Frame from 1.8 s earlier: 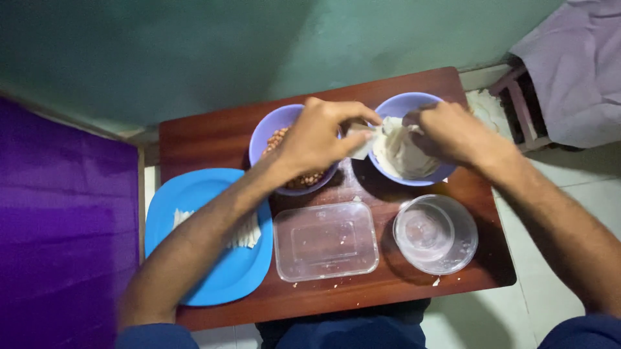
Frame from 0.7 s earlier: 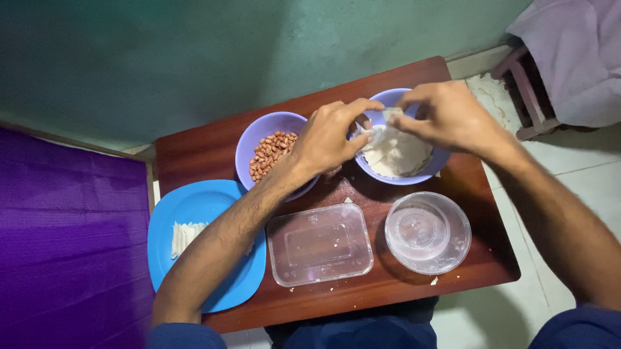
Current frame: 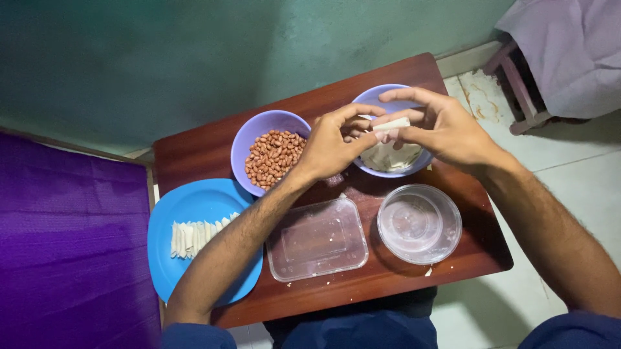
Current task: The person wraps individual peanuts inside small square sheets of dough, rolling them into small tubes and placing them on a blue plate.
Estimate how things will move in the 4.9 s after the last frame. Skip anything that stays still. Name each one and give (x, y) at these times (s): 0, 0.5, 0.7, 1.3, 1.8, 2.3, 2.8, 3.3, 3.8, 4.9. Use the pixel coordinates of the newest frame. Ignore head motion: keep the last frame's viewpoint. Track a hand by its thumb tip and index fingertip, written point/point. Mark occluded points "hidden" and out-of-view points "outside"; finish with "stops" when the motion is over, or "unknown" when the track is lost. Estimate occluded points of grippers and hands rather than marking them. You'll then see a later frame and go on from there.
small square dough sheet: (390, 126) (394, 133) (388, 135) (389, 142) (376, 126) (381, 134) (357, 187) (337, 207) (309, 253) (311, 242)
left hand: (381, 135)/(383, 109) (382, 130)/(386, 111) (379, 130)/(377, 106) (387, 148)/(379, 113) (370, 129)/(360, 100) (365, 143)/(360, 105) (348, 195)/(350, 199) (337, 238)/(330, 228) (297, 252)/(305, 259) (325, 281)/(307, 254)
right hand: (391, 137)/(380, 98) (395, 157)/(400, 74) (396, 154)/(398, 84) (402, 130)/(399, 99) (404, 113)/(402, 95) (399, 133)/(389, 118) (370, 182)/(352, 157) (345, 224)/(330, 183) (328, 265)/(309, 258) (318, 273)/(310, 252)

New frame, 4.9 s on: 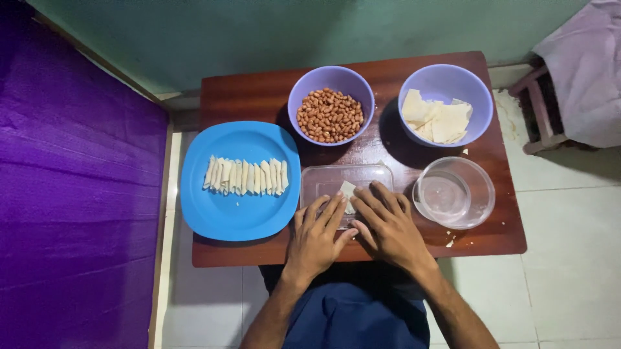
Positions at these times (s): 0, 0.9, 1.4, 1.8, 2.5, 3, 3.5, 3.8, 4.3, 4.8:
left hand: (358, 230)/(346, 202) (355, 228)/(347, 201) (348, 221)/(350, 200) (345, 221)/(349, 199) (362, 230)/(346, 200) (362, 230)/(346, 202) (360, 238)/(349, 203) (340, 254)/(334, 227) (319, 130)/(324, 88) (321, 117)/(319, 104)
right hand: (353, 221)/(351, 200) (356, 221)/(354, 197) (357, 221)/(353, 196) (356, 219)/(353, 194) (356, 216)/(356, 198) (356, 220)/(354, 198) (358, 217)/(355, 199) (387, 238)/(375, 211) (330, 134)/(327, 111) (340, 113)/(346, 101)

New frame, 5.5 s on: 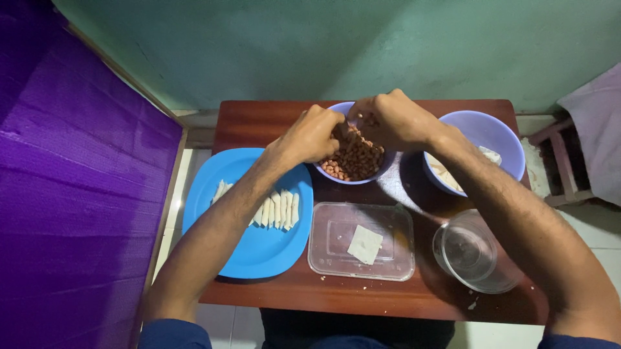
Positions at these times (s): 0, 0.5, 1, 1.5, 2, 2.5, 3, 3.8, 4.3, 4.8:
left hand: (333, 143)/(340, 133) (336, 158)/(340, 141) (332, 151)/(341, 136) (344, 165)/(342, 146) (339, 155)/(350, 136) (336, 171)/(335, 135) (337, 147)/(340, 135) (331, 159)/(334, 149) (336, 165)/(337, 139) (338, 164)/(339, 144)
right hand: (361, 131)/(354, 123) (359, 145)/(362, 141) (364, 144)/(359, 139) (363, 131)/(360, 129) (357, 134)/(347, 123) (359, 127)/(342, 113) (368, 141)/(372, 136) (351, 165)/(341, 145) (356, 142)/(351, 124) (353, 173)/(349, 142)

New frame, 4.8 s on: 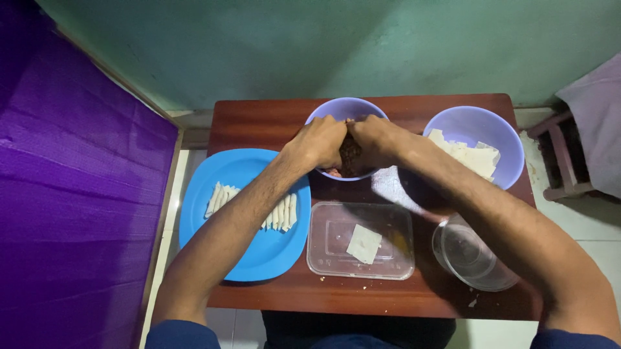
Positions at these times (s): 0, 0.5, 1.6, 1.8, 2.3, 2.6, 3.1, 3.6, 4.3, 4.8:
left hand: (334, 163)/(335, 142) (332, 148)/(336, 130) (331, 151)/(333, 142) (333, 155)/(334, 144) (327, 148)/(333, 131) (327, 152)/(332, 133) (337, 170)/(333, 137) (333, 148)/(333, 135) (327, 144)/(339, 133) (330, 155)/(331, 142)
right hand: (350, 172)/(345, 140) (353, 138)/(354, 126) (349, 166)/(346, 131) (349, 165)/(350, 141) (350, 145)/(355, 129) (354, 141)/(346, 134) (350, 164)/(343, 130) (354, 147)/(354, 135) (363, 133)/(361, 137) (365, 140)/(363, 136)

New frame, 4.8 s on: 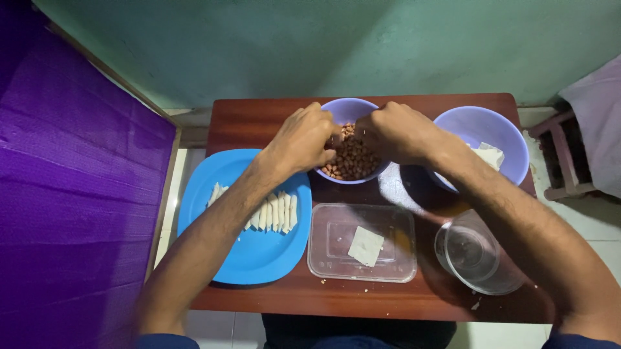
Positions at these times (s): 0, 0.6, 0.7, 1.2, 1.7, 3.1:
reddish-brown peanuts: (350, 155) (341, 155) (336, 155) (336, 154) (349, 152) (364, 152)
left hand: (332, 155)/(333, 143) (322, 147)/(322, 139) (320, 145)/(319, 140) (319, 143)/(317, 140) (329, 154)/(334, 145) (361, 159)/(359, 152)
right hand: (368, 141)/(366, 136) (347, 146)/(349, 138) (341, 155)/(343, 148) (346, 153)/(351, 146) (364, 153)/(370, 151) (416, 199)/(404, 193)

